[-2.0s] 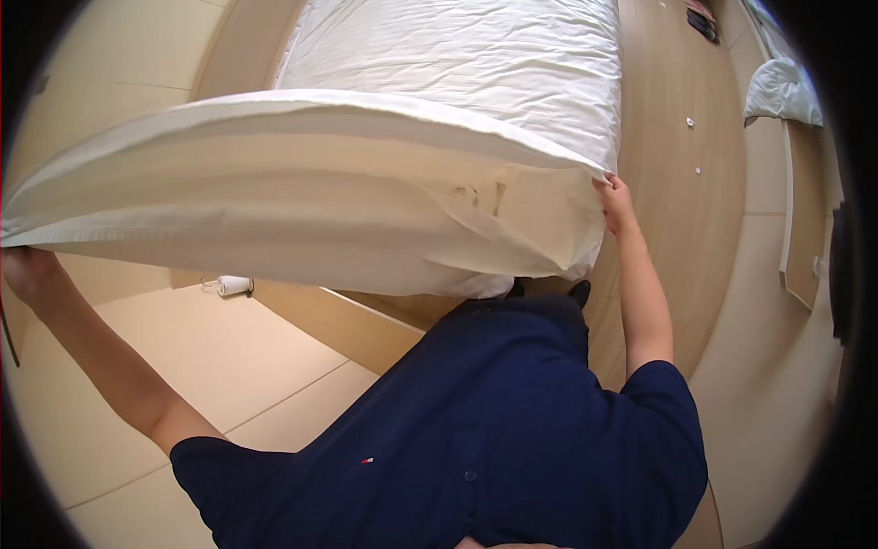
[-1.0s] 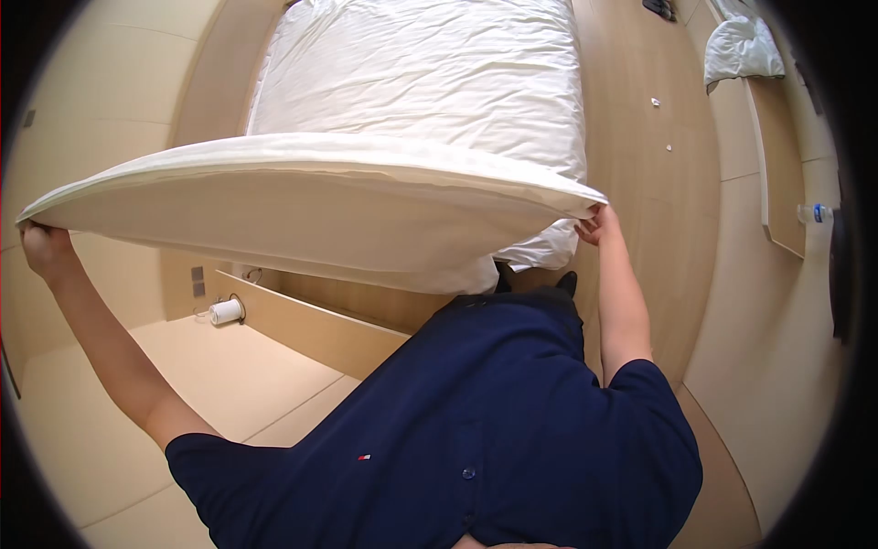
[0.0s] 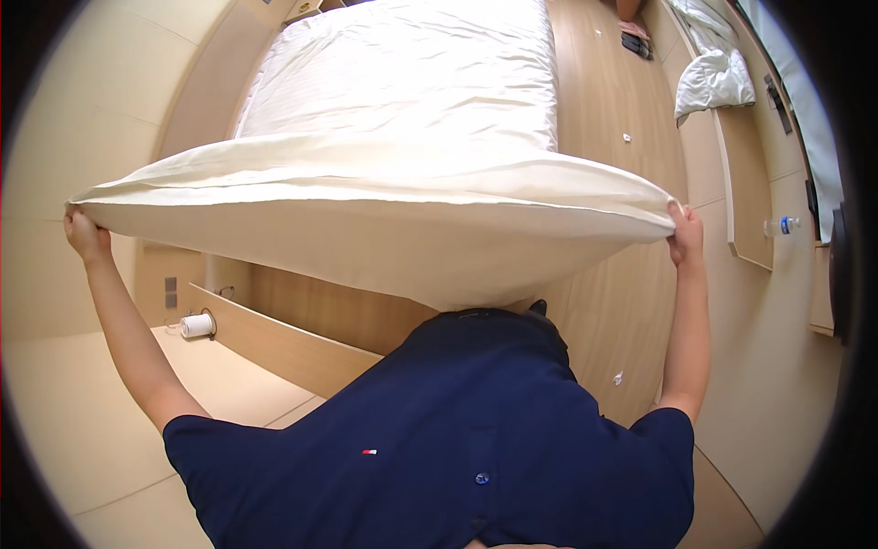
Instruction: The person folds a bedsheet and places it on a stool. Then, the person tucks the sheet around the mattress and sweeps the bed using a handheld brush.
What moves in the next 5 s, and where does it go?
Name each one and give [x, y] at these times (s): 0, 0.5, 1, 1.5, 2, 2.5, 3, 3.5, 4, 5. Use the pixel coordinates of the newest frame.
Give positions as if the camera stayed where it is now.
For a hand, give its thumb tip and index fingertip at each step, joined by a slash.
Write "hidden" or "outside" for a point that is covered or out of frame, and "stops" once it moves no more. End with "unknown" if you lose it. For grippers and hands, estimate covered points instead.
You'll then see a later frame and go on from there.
white striped bedsheet: [398, 220] [424, 215] [462, 255] [86, 51] [195, 1] [481, 206] [467, 207] [201, 49] [212, 54] [454, 237]
left hand: [76, 204]/[78, 197] [165, 219]/[174, 221] [297, 258]/[301, 248] [29, 175]/[25, 186] [62, 182]/[55, 181] [298, 316]/[301, 312] [338, 325]/[340, 322] [78, 153]/[78, 151] [83, 228]/[84, 226] [267, 327]/[273, 325]
right hand: [670, 205]/[669, 203] [695, 204]/[702, 206] [659, 123]/[660, 121] unknown

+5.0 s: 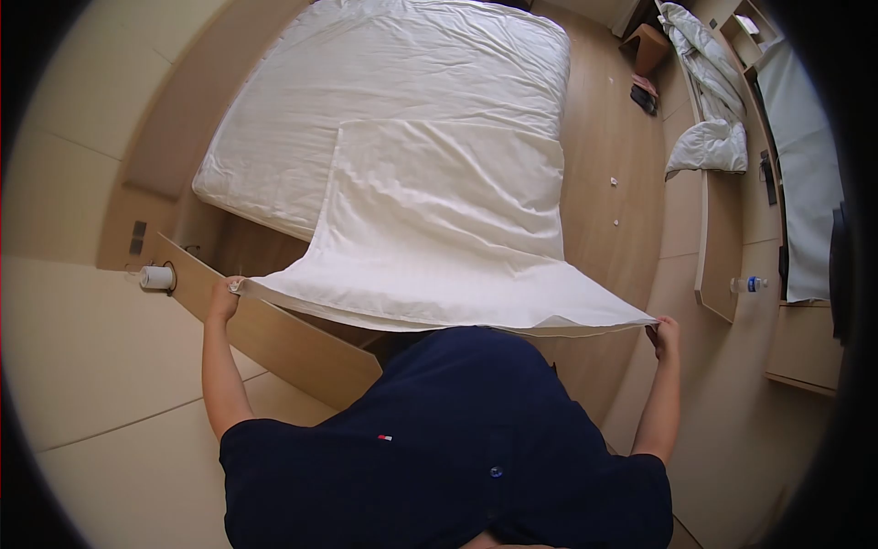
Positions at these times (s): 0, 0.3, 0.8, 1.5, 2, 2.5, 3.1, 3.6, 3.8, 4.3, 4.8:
white striped bedsheet: [446, 233] [441, 227] [443, 179] [457, 178] [458, 186] [466, 206] [484, 196] [521, 173] [525, 154] [507, 142] [510, 150]
left hand: [242, 284]/[248, 283] [246, 264]/[250, 257] [264, 144]/[263, 146] [313, 117]/[301, 125] [359, 124]/[343, 114] [437, 213]/[428, 199] [457, 210]/[452, 193] [524, 204]/[523, 191] [550, 203]/[552, 191] [559, 169]/[548, 173] [547, 203]/[543, 191]
right hand: [657, 322]/[656, 319] [656, 301]/[653, 298] [650, 177]/[642, 174] [581, 141]/[581, 142] [575, 148]/[587, 151] [540, 242]/[530, 249] [561, 239]/[560, 242] [588, 227]/[592, 229] [585, 208]/[593, 212] [563, 182]/[559, 176] [578, 198]/[574, 193]

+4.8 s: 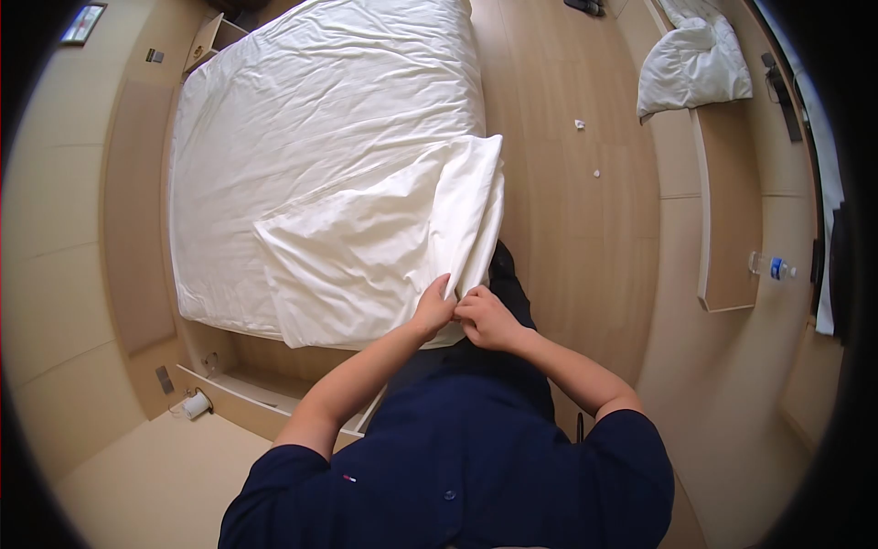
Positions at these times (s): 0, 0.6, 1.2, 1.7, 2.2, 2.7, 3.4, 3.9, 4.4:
white striped bedsheet: [384, 247] [374, 259] [371, 264] [368, 244] [351, 272] [356, 288] [362, 274] [171, 345] [82, 391]
left hand: [450, 300]/[447, 275] [466, 308]/[457, 278] [464, 302]/[451, 272] [445, 303]/[418, 272] [495, 372]/[481, 365] [490, 375]/[480, 372] [533, 341]/[532, 333] [181, 504]/[188, 498] outside
right hand: [467, 322]/[459, 319] [510, 264]/[504, 259] [465, 185]/[455, 200] [461, 128]/[463, 133] [396, 122]/[397, 117] [404, 135]/[408, 134] [470, 120]/[464, 119] [112, 163]/[113, 166] [75, 95]/[73, 103]

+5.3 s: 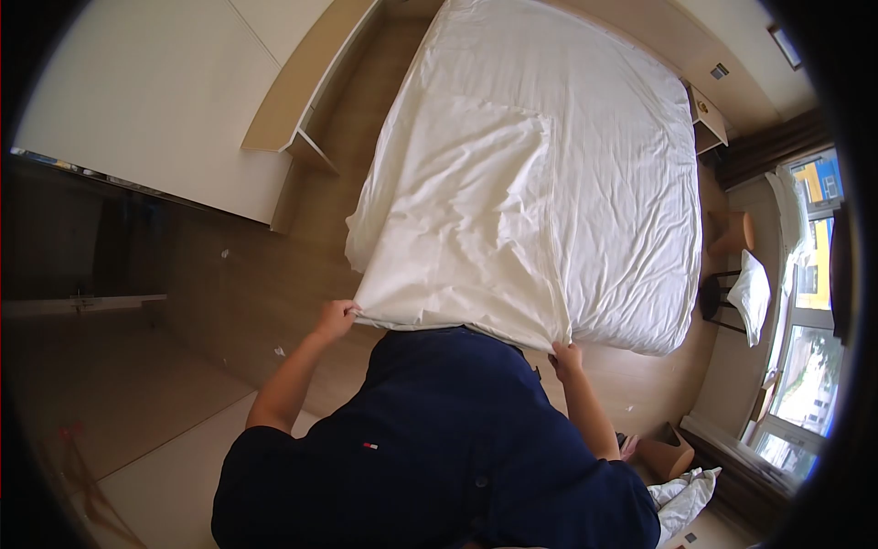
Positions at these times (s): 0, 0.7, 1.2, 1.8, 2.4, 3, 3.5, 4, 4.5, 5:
white striped bedsheet: [466, 226] [464, 219] [481, 143] [476, 170] [474, 175] [462, 237] [467, 192] [461, 203] [478, 197] [587, 318]
left hand: [352, 315]/[359, 312] [351, 289]/[355, 293] [406, 93]/[393, 86] [408, 211]/[391, 200] [406, 204]/[398, 211] [386, 278]/[382, 279] [380, 162]/[377, 163] [386, 304]/[381, 301] [365, 330]/[361, 328] [378, 273]/[376, 271]
right hand: [553, 344]/[555, 341] [556, 320]/[558, 320] [580, 139]/[579, 142] [538, 238]/[555, 241] [539, 236]/[542, 242] [527, 311]/[534, 314] [563, 192]/[568, 195] [516, 222]/[509, 235] [520, 211]/[526, 211] [581, 352]/[594, 349]

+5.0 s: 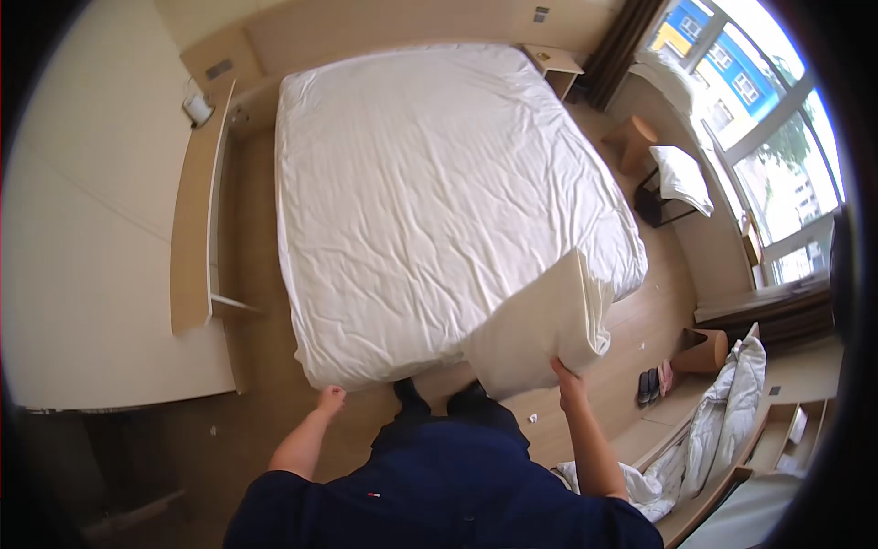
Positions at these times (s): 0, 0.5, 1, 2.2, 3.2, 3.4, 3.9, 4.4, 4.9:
white striped bedsheet: [542, 327] [604, 364] [616, 334] [707, 276] [690, 172] [681, 176] [671, 174] stops
left hand: [346, 394]/[344, 392] [514, 346]/[507, 329] [641, 308]/[643, 303] [743, 253]/[741, 246] [736, 150]/[734, 141] [727, 174]/[724, 166] [701, 209]/[695, 208] [711, 210]/[706, 211] [709, 222]/[704, 224]
right hand: [552, 361]/[563, 348] [629, 397]/[633, 387] [706, 370]/[708, 355] [767, 272]/[767, 268] [740, 177]/[737, 177] [728, 201]/[725, 205] [752, 210]/[753, 208] [758, 235]/[757, 235] [760, 217]/[761, 220]

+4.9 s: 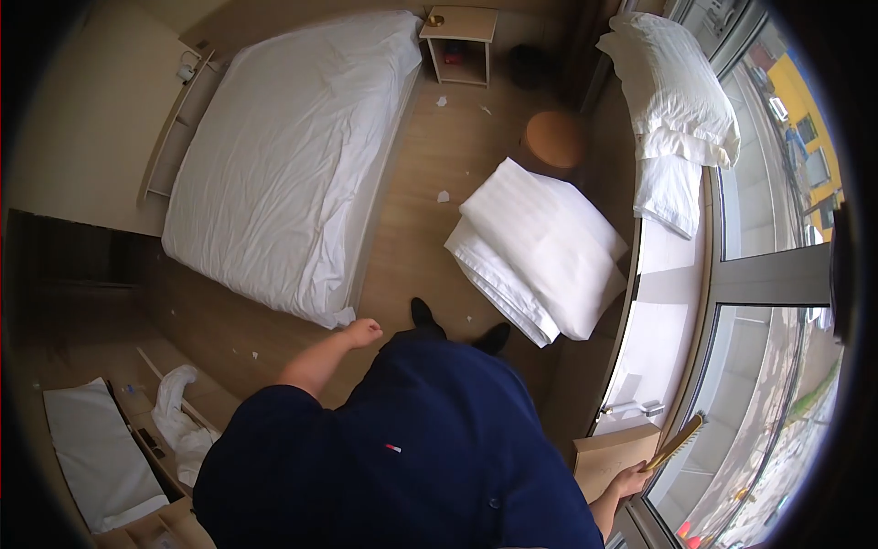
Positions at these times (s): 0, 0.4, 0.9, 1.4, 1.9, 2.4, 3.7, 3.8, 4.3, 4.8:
yellow hand brush with black bristles: [672, 447] [616, 296] [453, 206] [409, 118] [375, 55] [355, 39] [334, 54] stops
large wrinkled white sheet: [281, 165] [281, 165] [281, 165] [281, 165] [281, 165] [281, 165] [312, 45] [312, 47] [311, 51] [312, 56]
left hand: [381, 334]/[378, 331] [349, 333]/[348, 333] [317, 305]/[318, 307] [307, 237]/[310, 242] [319, 158]/[320, 163] [346, 41]/[347, 45] [391, 40]/[392, 46] stops
right hand: [645, 460]/[648, 465] [600, 339]/[607, 340] [461, 234]/[473, 228] [414, 126]/[422, 121] [379, 43]/[381, 42] [359, 25]/[356, 23] [380, 25]/[372, 25] [381, 27]/[375, 26] [388, 22]/[387, 19] [375, 20]/[382, 18]

